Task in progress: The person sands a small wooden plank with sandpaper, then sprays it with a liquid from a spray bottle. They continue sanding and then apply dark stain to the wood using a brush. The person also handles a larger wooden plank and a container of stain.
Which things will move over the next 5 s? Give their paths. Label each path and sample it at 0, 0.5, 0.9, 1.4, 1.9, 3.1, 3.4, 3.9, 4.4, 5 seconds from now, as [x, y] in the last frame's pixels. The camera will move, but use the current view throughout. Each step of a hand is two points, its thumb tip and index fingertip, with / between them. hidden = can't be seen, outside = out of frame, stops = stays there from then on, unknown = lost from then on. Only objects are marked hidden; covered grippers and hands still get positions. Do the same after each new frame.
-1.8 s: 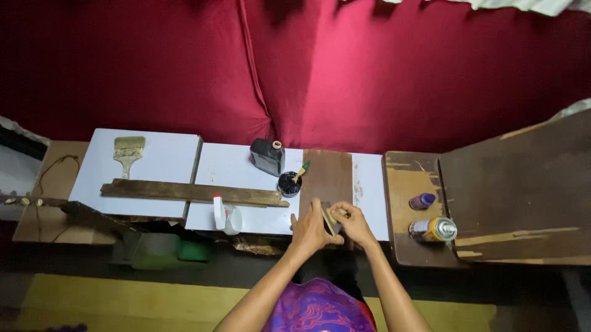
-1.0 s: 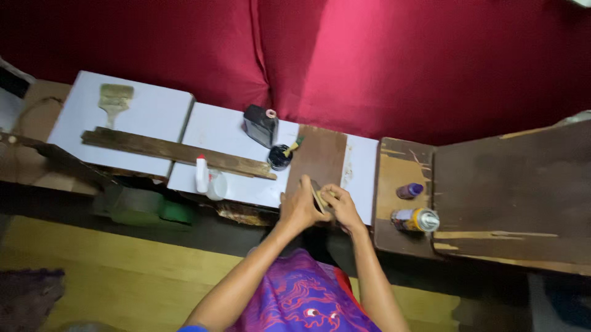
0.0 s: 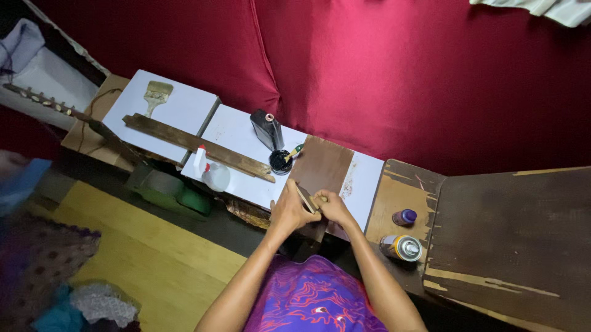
small wooden plank: [309, 197] [295, 199] [292, 199] [289, 202] [279, 199] [275, 201] [274, 201] [273, 199] [271, 201] [267, 199]
folded tan sandpaper: [319, 199] [300, 206] [295, 209] [301, 198] [290, 208] [291, 206] [291, 203] [285, 209] [288, 205] [283, 201]
left hand: [319, 218]/[295, 183] [303, 221]/[279, 182] [298, 222]/[281, 185] [288, 225]/[275, 186] [284, 223]/[268, 183] [285, 221]/[261, 188] [286, 222]/[261, 190] [288, 220]/[263, 194] [284, 219]/[257, 190] [282, 215]/[253, 188]
right hand: [312, 198]/[313, 200] [300, 204]/[299, 204] [297, 206]/[296, 205] [296, 195]/[296, 197] [291, 206]/[292, 205] [287, 200]/[288, 202] [287, 200]/[289, 200] [286, 206]/[286, 208] [284, 202]/[286, 203] [279, 200]/[279, 200]

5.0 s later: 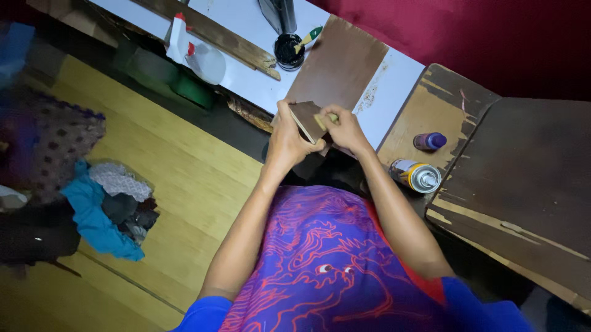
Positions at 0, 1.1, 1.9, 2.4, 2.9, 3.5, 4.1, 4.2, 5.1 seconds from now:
small wooden plank: [307, 119] [305, 117] [298, 109] [305, 115] [304, 118] [310, 118] [310, 120] [311, 122] [303, 115]
folded tan sandpaper: [323, 120] [321, 121] [307, 119] [323, 111] [311, 107] [322, 109] [324, 105] [324, 106] [310, 120]
right hand: [319, 118]/[319, 118] [320, 117]/[320, 116] [309, 117]/[308, 117] [318, 107]/[318, 107] [314, 106]/[315, 106] [324, 105]/[325, 105] [322, 104]/[321, 104] [322, 101]/[321, 100] [310, 118]/[308, 117]

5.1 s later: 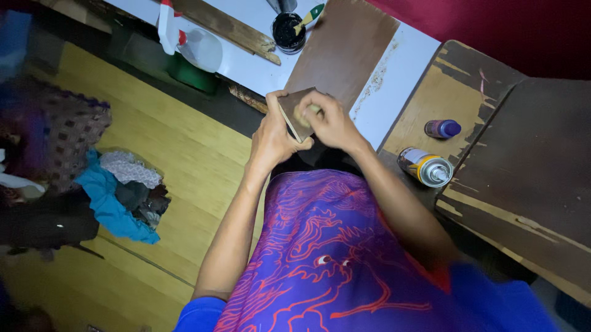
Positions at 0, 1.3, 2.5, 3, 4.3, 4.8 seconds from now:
small wooden plank: [295, 109] [302, 106] [295, 122] [296, 121] [330, 97] [327, 96]
folded tan sandpaper: [303, 113] [307, 132] [341, 104] [363, 128] [363, 167] [354, 139]
left hand: [313, 141]/[283, 93] [315, 137]/[280, 94] [290, 161]/[251, 108] [277, 159]/[254, 110] [282, 115]/[250, 96] [187, 87]/[150, 75]
right hand: [303, 111]/[301, 110] [308, 129]/[309, 128] [334, 99]/[337, 98] [368, 123]/[370, 124] [365, 165]/[365, 164] [358, 135]/[356, 135]

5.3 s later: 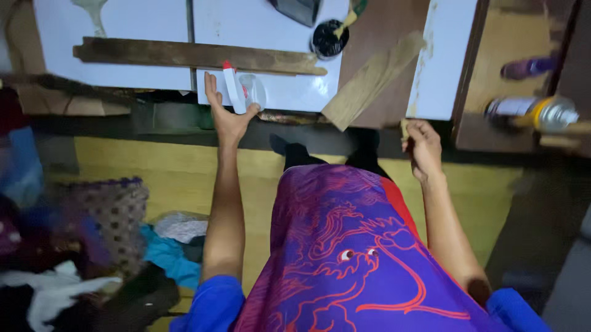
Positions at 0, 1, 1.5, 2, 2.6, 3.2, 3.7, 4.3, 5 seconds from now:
folded tan sandpaper: [404, 131] [435, 145] [487, 160] [431, 144] [404, 135] [370, 130] [384, 117] [373, 131] [366, 124]
white spray bottle with red nozzle: [245, 92] [343, 124] [407, 129] [357, 131] [329, 148] [297, 173] [260, 155] [236, 58] [244, 86]
left hand: [256, 106]/[206, 74] [342, 103]/[335, 82] [412, 97]/[402, 95] [369, 98]/[363, 93] [345, 128]/[340, 117] [287, 155]/[270, 151] [256, 134]/[229, 138] [257, 50]/[221, 38] [291, 103]/[262, 94]
right hand: [409, 127]/[406, 127] [439, 143]/[437, 142] [491, 159]/[486, 159] [436, 141]/[433, 141] [408, 131]/[405, 132] [376, 126]/[371, 128] [389, 111]/[386, 113] [378, 128]/[375, 128] [370, 121]/[368, 121]

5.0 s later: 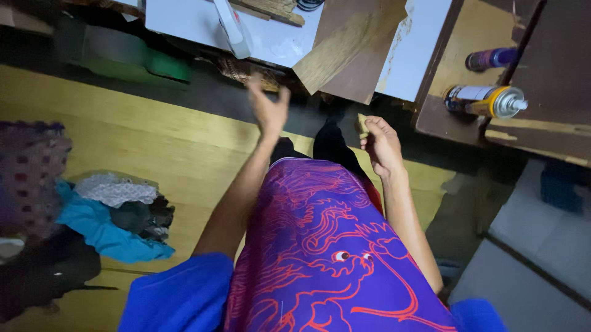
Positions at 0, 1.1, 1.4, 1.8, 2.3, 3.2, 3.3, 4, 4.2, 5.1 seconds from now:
small wooden plank: [346, 44] [376, 110] [368, 104] [350, 95] [356, 90] [393, 91] [396, 89] [390, 90] [392, 93] [395, 95]
folded tan sandpaper: [363, 124] [388, 111] [372, 95] [365, 85] [354, 69] [367, 75] [379, 71] [371, 81] [380, 83] [380, 81]
left hand: [285, 85]/[255, 68] [328, 140]/[320, 85] [321, 142]/[327, 86] [313, 135]/[319, 84] [324, 130]/[328, 76] [350, 131]/[338, 77] [348, 135]/[337, 80] [346, 135]/[336, 80] [343, 137]/[336, 80] [351, 136]/[337, 79]
right hand: [368, 122]/[366, 123] [390, 109]/[388, 101] [376, 92]/[371, 89] [369, 85]/[365, 84] [362, 63]/[358, 64] [368, 70]/[369, 71] [374, 65]/[377, 67] [376, 80]/[373, 79] [379, 85]/[376, 83] [377, 79]/[378, 82]

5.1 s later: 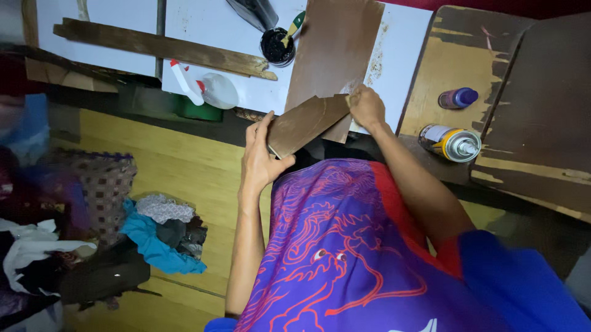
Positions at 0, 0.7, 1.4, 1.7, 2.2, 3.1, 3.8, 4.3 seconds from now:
small wooden plank: [306, 123] [292, 125] [294, 113] [299, 117] [313, 106] [299, 119] [287, 111] [283, 105]
folded tan sandpaper: [351, 100] [308, 97] [288, 122] [297, 137] [362, 98] [335, 88] [319, 92] [275, 109]
left hand: [291, 159]/[270, 111] [288, 156]/[258, 105] [292, 153]/[243, 104] [292, 155]/[247, 105] [273, 132]/[267, 134] [274, 135]/[268, 130] [282, 148]/[240, 102] [264, 146]/[236, 93]
right hand: [347, 98]/[349, 102] [304, 94]/[307, 92] [293, 119]/[291, 115] [302, 134]/[300, 129] [363, 95]/[364, 94] [339, 79]/[337, 79] [321, 87]/[322, 85] [277, 105]/[276, 105]

